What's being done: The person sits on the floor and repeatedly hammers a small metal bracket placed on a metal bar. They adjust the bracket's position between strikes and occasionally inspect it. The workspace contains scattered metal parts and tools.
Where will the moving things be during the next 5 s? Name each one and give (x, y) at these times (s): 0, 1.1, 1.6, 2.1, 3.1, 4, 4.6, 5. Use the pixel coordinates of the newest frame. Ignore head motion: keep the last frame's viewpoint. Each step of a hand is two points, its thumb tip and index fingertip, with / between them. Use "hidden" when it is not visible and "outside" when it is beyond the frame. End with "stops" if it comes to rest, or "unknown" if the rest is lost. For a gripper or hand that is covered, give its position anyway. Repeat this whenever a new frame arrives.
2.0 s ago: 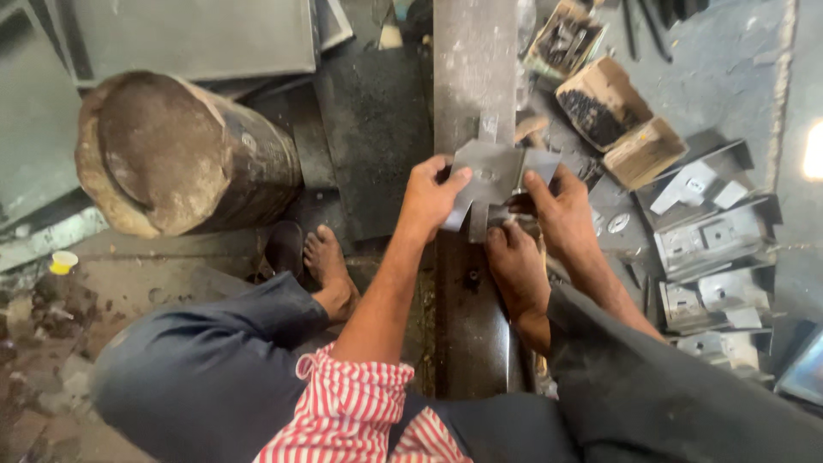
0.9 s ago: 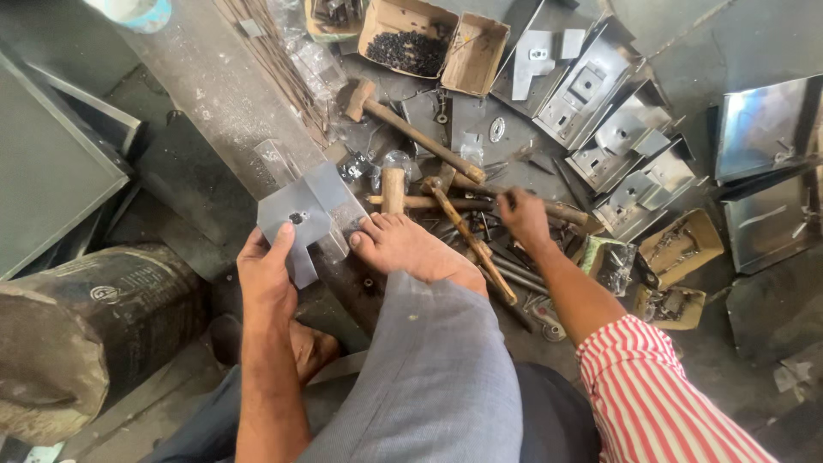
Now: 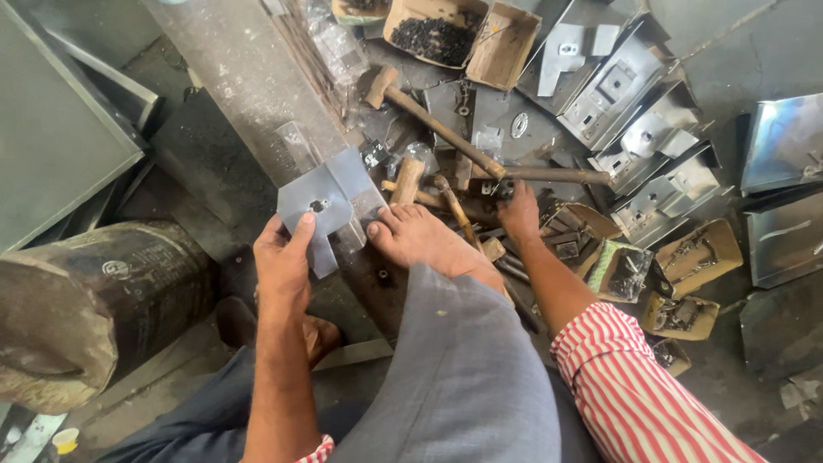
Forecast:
flat bent metal bracket with centre hole: (325, 206) (313, 203) (300, 211) (303, 213) (295, 230) (293, 201) (325, 201) (324, 197)
small oval metal washer plate: hidden (285, 217) (292, 219) (302, 216) (305, 219) (288, 207) (319, 207) (319, 202)
left hand: (308, 214)/(307, 202) (295, 207)/(311, 195) (299, 203)/(315, 199) (304, 207)/(311, 201) (286, 240)/(277, 229) (280, 224)/(272, 223) (307, 214)/(295, 205) (307, 211)/(299, 201)
right hand: (499, 200)/(515, 177) (308, 224)/(292, 218) (308, 226)/(295, 220) (315, 218)/(308, 215) (317, 222)/(326, 204) (314, 207)/(292, 191) (390, 277)/(383, 270) (406, 266)/(389, 269)

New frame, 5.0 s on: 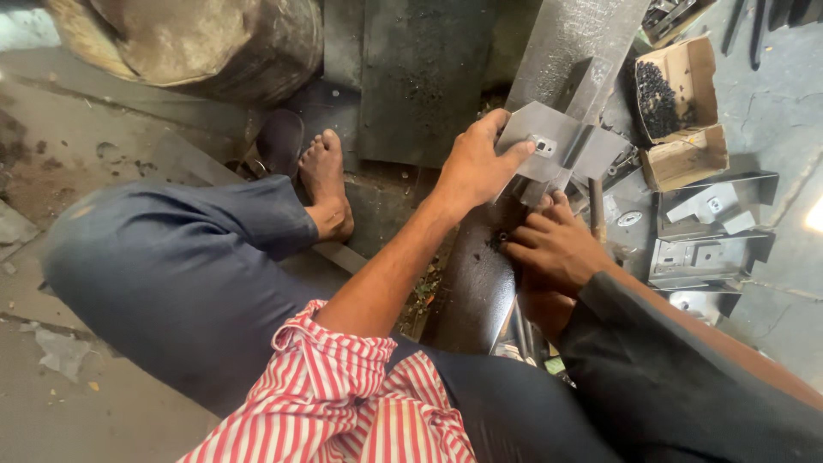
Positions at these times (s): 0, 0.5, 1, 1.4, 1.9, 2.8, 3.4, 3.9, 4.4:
flat bent metal bracket with centre hole: (553, 147) (556, 147) (539, 142) (530, 141) (534, 142) (560, 147) (570, 143) (573, 130) (588, 109)
left hand: (531, 143)/(518, 127) (528, 151)/(526, 126) (531, 154)/(532, 139) (529, 156)/(530, 138) (528, 153)/(530, 134) (552, 147)/(526, 145) (564, 156)/(541, 154) (563, 148)/(546, 138) (566, 122)/(550, 120)
right hand: (528, 255)/(508, 245) (505, 252)/(501, 242) (546, 183)/(545, 169) (545, 147)/(546, 135) (542, 138)/(541, 121) (603, 157)/(598, 141) (583, 159)/(602, 157) (583, 156)/(593, 138) (574, 175)/(587, 128)

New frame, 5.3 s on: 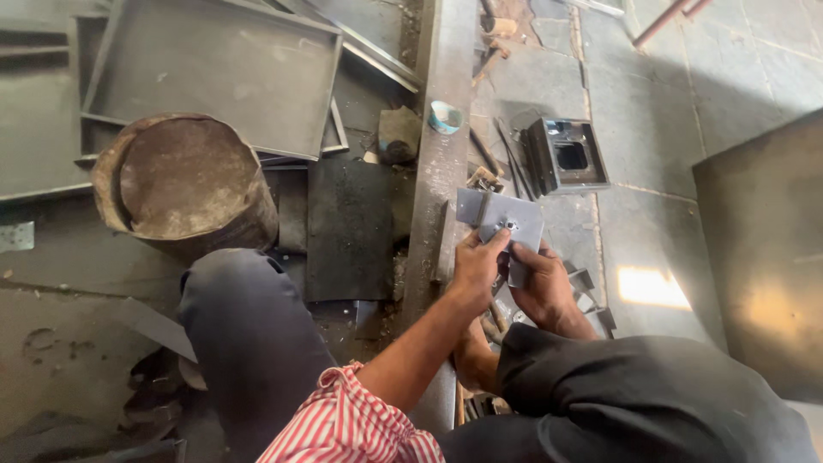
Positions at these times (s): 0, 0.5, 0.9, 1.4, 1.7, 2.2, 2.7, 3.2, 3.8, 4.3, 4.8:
flat bent metal bracket with centre hole: (507, 224) (495, 240) (487, 249) (464, 249) (449, 253) stops
small metal bushing: (511, 225) (494, 237) (487, 245) (468, 247) (454, 252) (446, 252) stops
left hand: (507, 230)/(509, 230) (490, 244)/(488, 237) (483, 247)/(483, 245) (466, 248)/(466, 248) (451, 253)/(452, 255) (443, 255)/(444, 251) stops
right hand: (517, 246)/(513, 231) (516, 245)/(499, 236) (494, 253)/(496, 242) (493, 256)/(492, 244) (476, 252)/(474, 247) (467, 253)/(467, 248) (468, 254)/(468, 252) (467, 256)/(465, 240) stops

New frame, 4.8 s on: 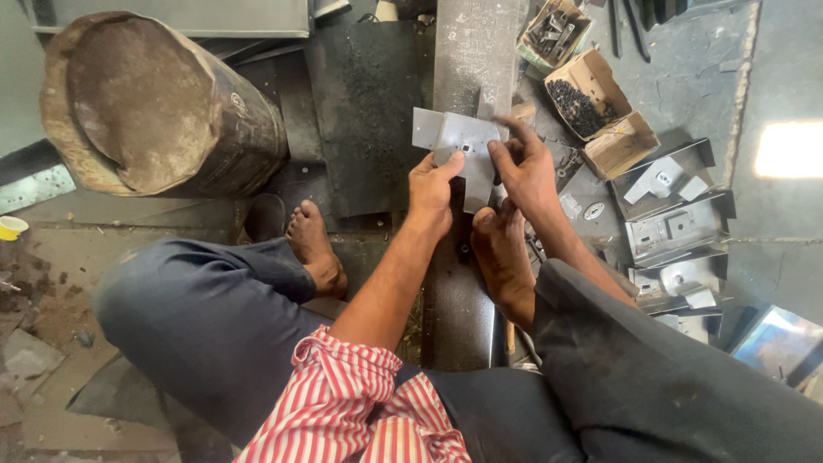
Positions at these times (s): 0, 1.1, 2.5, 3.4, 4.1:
flat bent metal bracket with centre hole: (463, 150) (498, 139) (504, 137) (463, 146) (464, 147)
small metal bushing: (465, 148) (500, 132) (507, 139) (466, 144) (467, 145)
left hand: (458, 154)/(461, 148) (492, 141)/(492, 136) (504, 146)/(507, 138) (461, 150)/(463, 145) (451, 138)/(455, 136)
right hand: (493, 146)/(498, 123) (513, 147)/(514, 139) (513, 139)/(511, 132) (495, 148)/(497, 141) (493, 148)/(497, 144)

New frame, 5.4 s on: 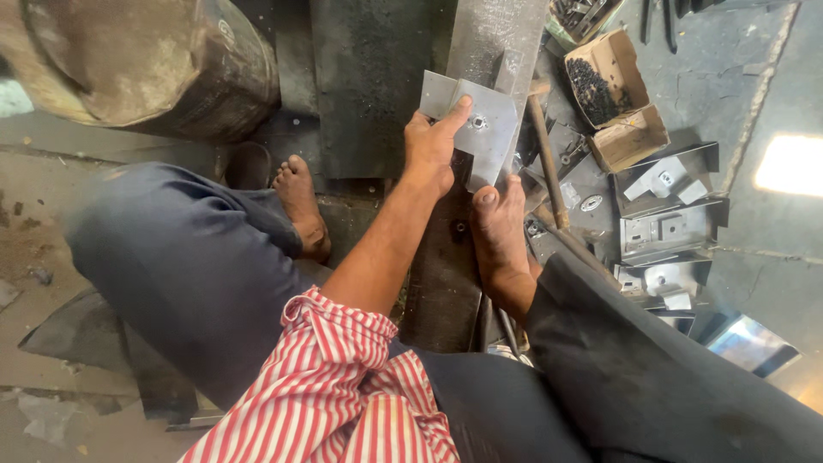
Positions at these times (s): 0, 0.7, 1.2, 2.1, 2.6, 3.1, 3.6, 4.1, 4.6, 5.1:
flat bent metal bracket with centre hole: (477, 125) (478, 118) (480, 114) (490, 116) (486, 117) (485, 119) (480, 112) stops
hammer with bamboo handle: hidden (536, 160) (551, 147) (587, 146) (683, 128) (655, 147) (547, 175) (597, 145) (683, 172) (664, 186)
small metal bushing: (478, 122) (482, 114) (483, 110) (491, 113) (488, 115) (486, 117) (483, 111) stops
right hand: (487, 185)/(509, 166) (478, 195)/(483, 187) (489, 198)/(502, 178) (470, 179)/(490, 168) (481, 190)/(492, 183) (481, 192)/(496, 179) (479, 187)/(495, 171) (477, 181)/(491, 174) (479, 183)/(492, 167) (486, 181)/(487, 185)

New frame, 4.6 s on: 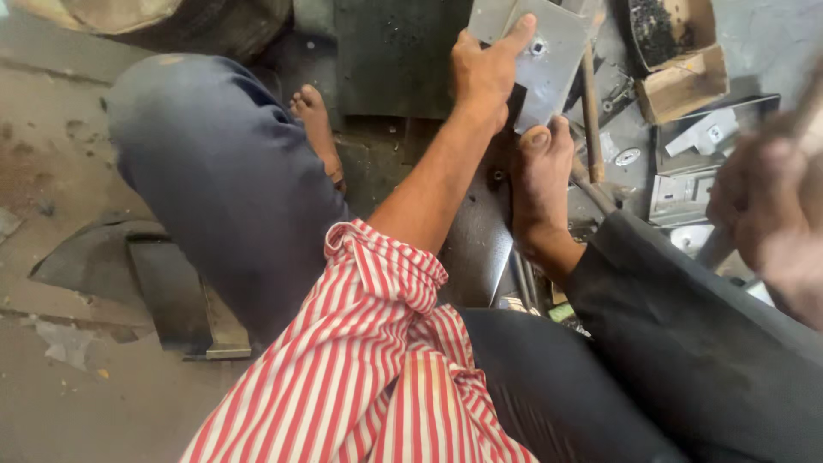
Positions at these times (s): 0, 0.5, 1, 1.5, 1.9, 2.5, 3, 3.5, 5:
flat bent metal bracket with centre hole: (535, 51) (537, 57) (534, 60) (537, 54) (535, 53) (534, 63) (529, 66) (564, 189) (552, 62)
hammer with bamboo handle: (791, 129) (755, 147) (633, 104) (708, 81) (768, 87) (629, 101) (654, 111) (642, 66) (625, 35)
small metal bushing: (538, 49) (541, 54) (538, 59) (541, 50) (538, 51) (538, 60) (533, 65) (561, 196) (552, 68)
left hand: (530, 29)/(507, 33) (531, 25)/(506, 25) (533, 23)/(509, 21) (529, 31)/(503, 35) (528, 32)/(505, 36) (532, 25)/(512, 24) (528, 44)/(507, 40) (578, 180)/(583, 146) (561, 53)/(556, 39)
right hand: (537, 134)/(544, 120) (539, 134)/(534, 141) (538, 127)/(539, 128) (542, 128)/(530, 141) (540, 134)/(538, 140) (536, 126)/(533, 136) (629, 170)/(643, 181) (610, 131)/(613, 87) (593, 87)/(621, 59)

